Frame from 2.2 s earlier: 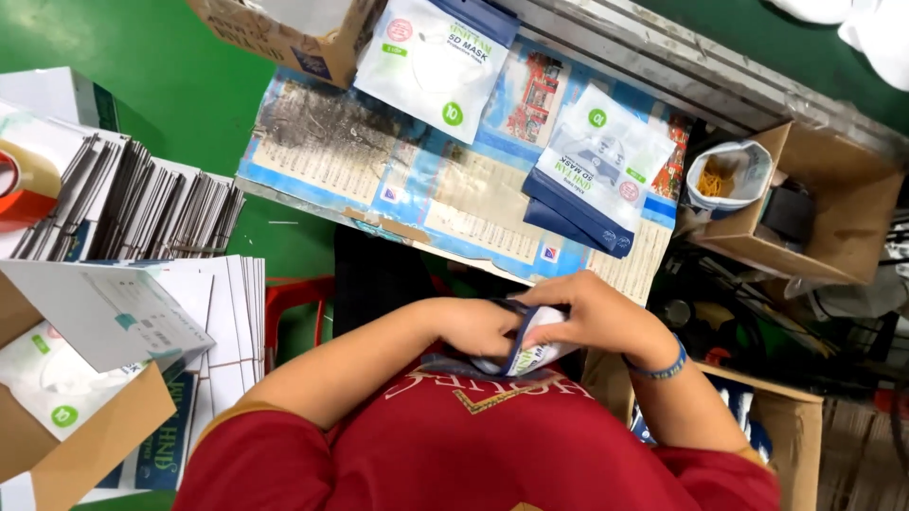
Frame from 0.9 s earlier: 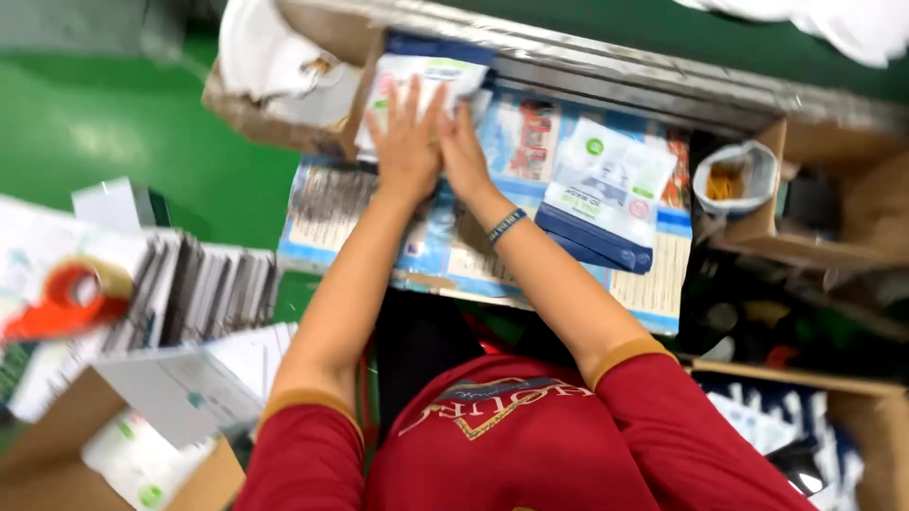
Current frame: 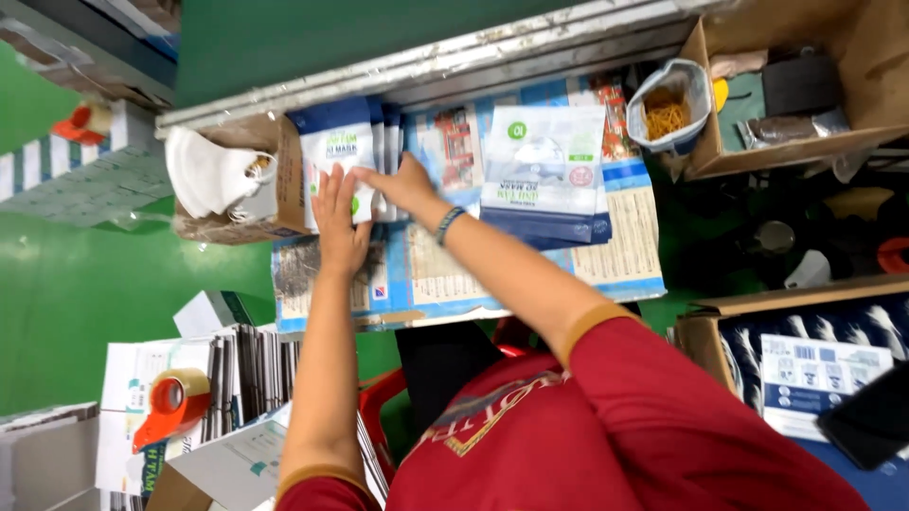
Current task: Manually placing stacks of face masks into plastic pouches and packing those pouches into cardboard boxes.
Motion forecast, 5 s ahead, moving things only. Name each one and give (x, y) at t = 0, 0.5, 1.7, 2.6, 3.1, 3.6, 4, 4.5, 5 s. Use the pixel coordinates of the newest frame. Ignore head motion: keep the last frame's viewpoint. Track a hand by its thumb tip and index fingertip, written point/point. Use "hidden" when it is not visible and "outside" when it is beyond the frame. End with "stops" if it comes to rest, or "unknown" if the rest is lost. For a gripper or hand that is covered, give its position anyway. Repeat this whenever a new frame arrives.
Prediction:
white and navy mask pouch: (335, 156) (375, 174) outside outside outside outside outside outside hidden
stack of filled mask pouches: (362, 159) (387, 178) outside outside outside outside outside outside hidden
white printed cardboard box: (220, 476) (220, 476) hidden (181, 471) (185, 497) (184, 488) (239, 494) (231, 478) (223, 493)
left hand: (376, 212)/(358, 172) (357, 220)/(327, 183) outside/(103, 479) (212, 421)/(149, 414) (189, 478)/(136, 491) outside (310, 476)/(279, 469) (260, 502)/(237, 488) (245, 500)/outside
right hand: (357, 175)/(387, 166) (397, 189)/(405, 170) (423, 357)/(393, 337) (493, 340)/(474, 329) (469, 352)/(430, 326) (377, 411)/(347, 380) (265, 451)/(249, 426) (253, 454)/(259, 441) (267, 467)/(241, 428)

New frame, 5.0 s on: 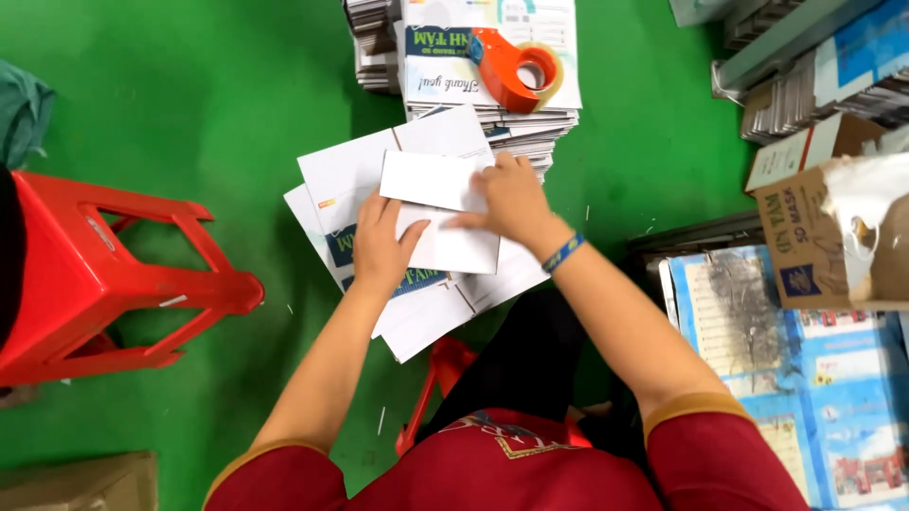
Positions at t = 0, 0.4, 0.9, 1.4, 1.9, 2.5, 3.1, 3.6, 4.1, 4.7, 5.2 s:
white printed cardboard box: (440, 210) (433, 210) (426, 201) (431, 195) (421, 190) (396, 229) (396, 229) (400, 219) (391, 224) (405, 208) (421, 193)
orange tape dispenser: (517, 68) (517, 68) (517, 68) (497, 60) (541, 119) (454, 201) (439, 210) (419, 213) (423, 213) (566, 241) (548, 167)
left hand: (424, 225)/(402, 190) (402, 211)/(384, 178) (387, 202)/(358, 167) (388, 193)/(374, 166) (382, 189)/(369, 160) (385, 167)/(406, 193) (347, 174)/(350, 187) (361, 191)/(362, 196) (386, 186)/(362, 150) (377, 183)/(357, 147) (406, 216)/(375, 166)
right hand: (457, 231)/(478, 185) (443, 239)/(462, 180) (439, 218)/(457, 160) (486, 93)/(504, 57) (582, 101)/(561, 109) (477, 192)/(487, 192) (451, 196)/(494, 208) (420, 196)/(485, 208) (420, 201)/(487, 210) (571, 233)/(601, 239) (549, 154)/(571, 181)

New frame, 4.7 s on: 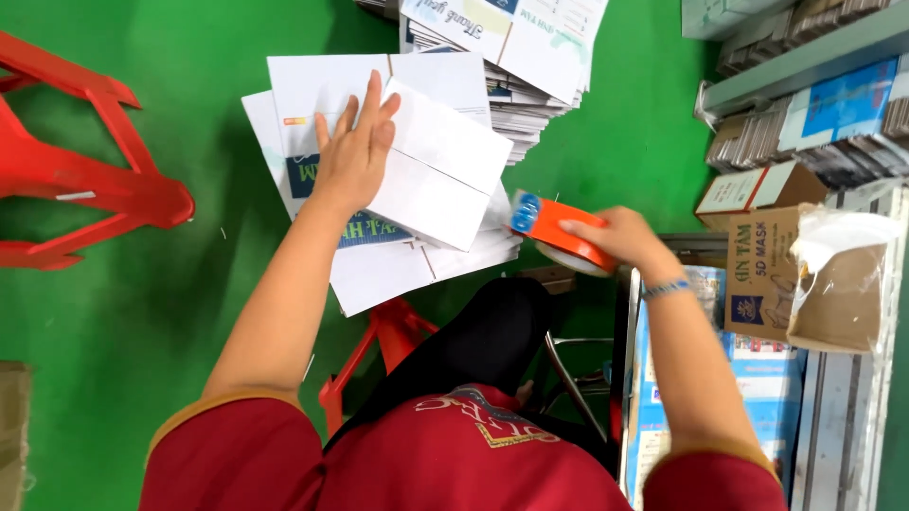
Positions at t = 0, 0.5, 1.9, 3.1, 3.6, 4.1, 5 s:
white printed cardboard box: (433, 163) (446, 152) outside hidden hidden hidden hidden
orange tape dispenser: (564, 234) (576, 149) (615, 165) stops
white printed cardboard box: hidden hidden hidden (793, 183) (544, 201) (525, 201) (492, 200)
bundle of flattened white boxes: (381, 192) (381, 192) (381, 192) (381, 192) (381, 192) (410, 172) (433, 176)
left hand: (390, 122)/(374, 74) (409, 167)/(390, 102) outside (672, 168)/(726, 151) (411, 136)/(404, 86) (323, 94)/(294, 66) (483, 201)/(529, 177)
right hand: (567, 227)/(590, 239) (569, 141)/(578, 174) outside outside (641, 318)/(658, 293) unknown

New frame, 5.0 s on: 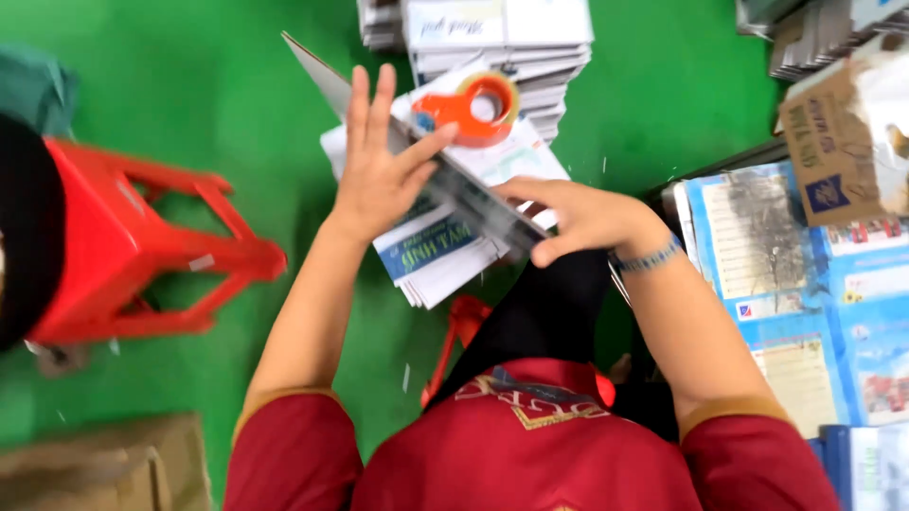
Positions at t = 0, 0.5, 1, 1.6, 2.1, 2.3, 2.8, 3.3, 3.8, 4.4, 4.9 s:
orange tape dispenser: (469, 111) (469, 111) (469, 111) (469, 111) (469, 111) (469, 111) (469, 111) (469, 111) (447, 109) (470, 158) (463, 176)
white printed cardboard box: (426, 163) (440, 157) (432, 161) (453, 177) (454, 190) (449, 203) (435, 179) (416, 180) (403, 173) (406, 173) (382, 206)
left hand: (431, 168)/(451, 134) (435, 207)/(444, 165) (423, 255)/(411, 211) (352, 124)/(314, 66) (405, 187)/(368, 141) (381, 188)/(357, 137) (415, 229)/(363, 149) (383, 206)/(343, 159) (350, 196)/(340, 163) (374, 174)/(363, 140) (397, 152)/(413, 168)
right hand: (537, 249)/(486, 197) (484, 172)/(476, 168) (477, 137)/(495, 98) (454, 170)/(471, 147) (458, 155)/(486, 92) (490, 252)/(467, 190) (488, 182)/(468, 168) (453, 211)/(471, 134) (461, 135)/(468, 122) (488, 141)/(502, 152) (488, 157)/(496, 159)

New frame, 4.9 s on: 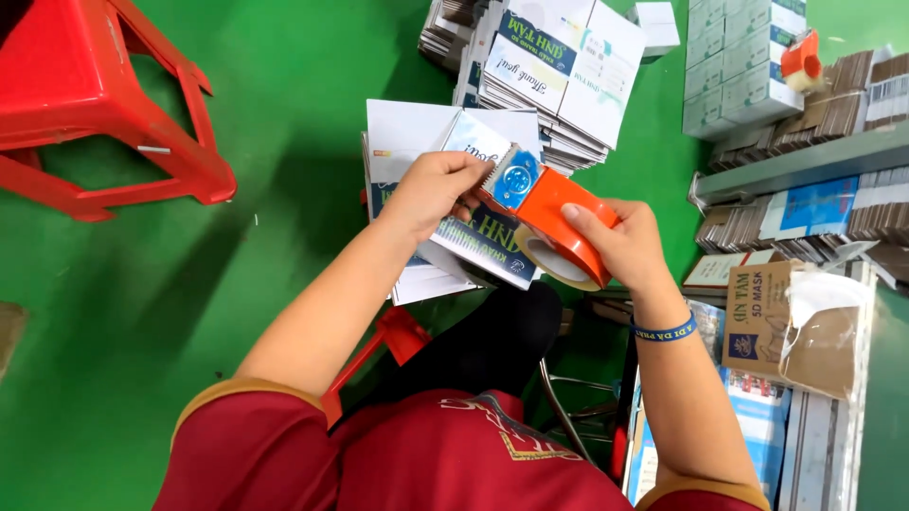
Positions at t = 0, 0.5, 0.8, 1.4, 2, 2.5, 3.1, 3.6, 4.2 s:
orange tape dispenser: (551, 216) (515, 203) (530, 212) (530, 208) (633, 260) (608, 282) outside stops
white printed cardboard box: (483, 206) (483, 206) (483, 206) (483, 202) (523, 199) (574, 197) (589, 205) (637, 142) (578, 142)
left hand: (485, 163)/(487, 183) (433, 137)/(430, 151) (429, 124)/(426, 140) (424, 165)/(395, 132) (468, 165)/(446, 111) (474, 174)/(470, 127) (479, 188)/(478, 138) (420, 134)/(423, 101) (531, 246)/(538, 195)
right hand: (572, 209)/(567, 213) (543, 201)/(555, 214) (560, 196)/(576, 214) (529, 184)/(574, 222) (622, 255)/(640, 266) (578, 255)/(573, 281) (603, 196)/(586, 180) (649, 214)/(628, 159) (553, 154)/(577, 117)

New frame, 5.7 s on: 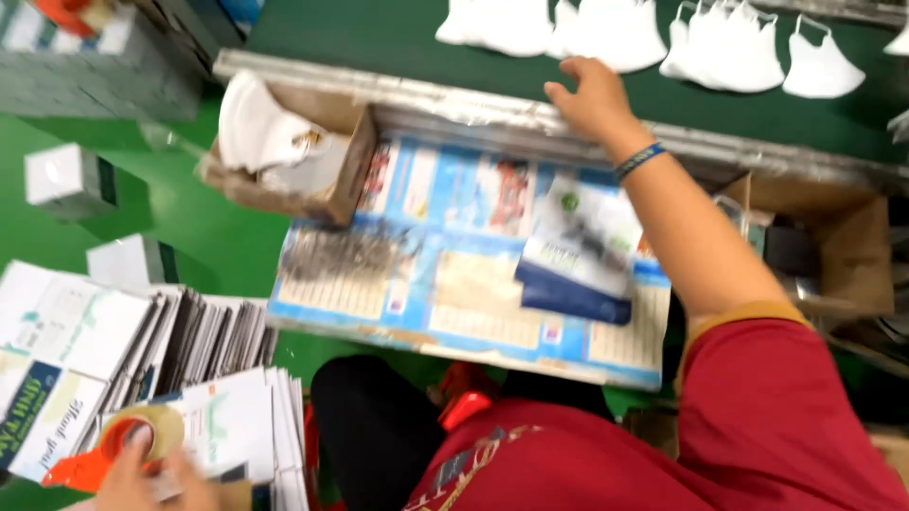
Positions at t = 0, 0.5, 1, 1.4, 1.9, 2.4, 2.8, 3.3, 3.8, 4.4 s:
stack of white face masks: (497, 21) (497, 21) (511, 113) (477, 297) (514, 308) (541, 338) (568, 338) (541, 267) (523, 283) (566, 367)
white and navy mask pouch: (579, 248) (579, 248) (579, 248) (579, 248) (579, 248) (592, 212) (600, 213) (605, 245) (575, 255) (579, 362)
left hand: (241, 476)/(216, 455) (462, 42)/(420, 37) (507, 139)/(466, 48) (463, 335)/(450, 269) (485, 347)/(477, 285) (521, 325)/(534, 267) (569, 325)/(572, 306) (532, 264)/(538, 249) (528, 296)/(542, 282) (545, 370)/(541, 363)
right hand: (549, 87)/(564, 65) (502, 94)/(536, 54) (543, 146)/(547, 88) (490, 331)/(486, 284) (503, 365)/(491, 335) (587, 270)/(589, 266) (593, 245)/(585, 226) (603, 238)/(585, 229) (549, 296)/(551, 255) (588, 372)/(582, 350)

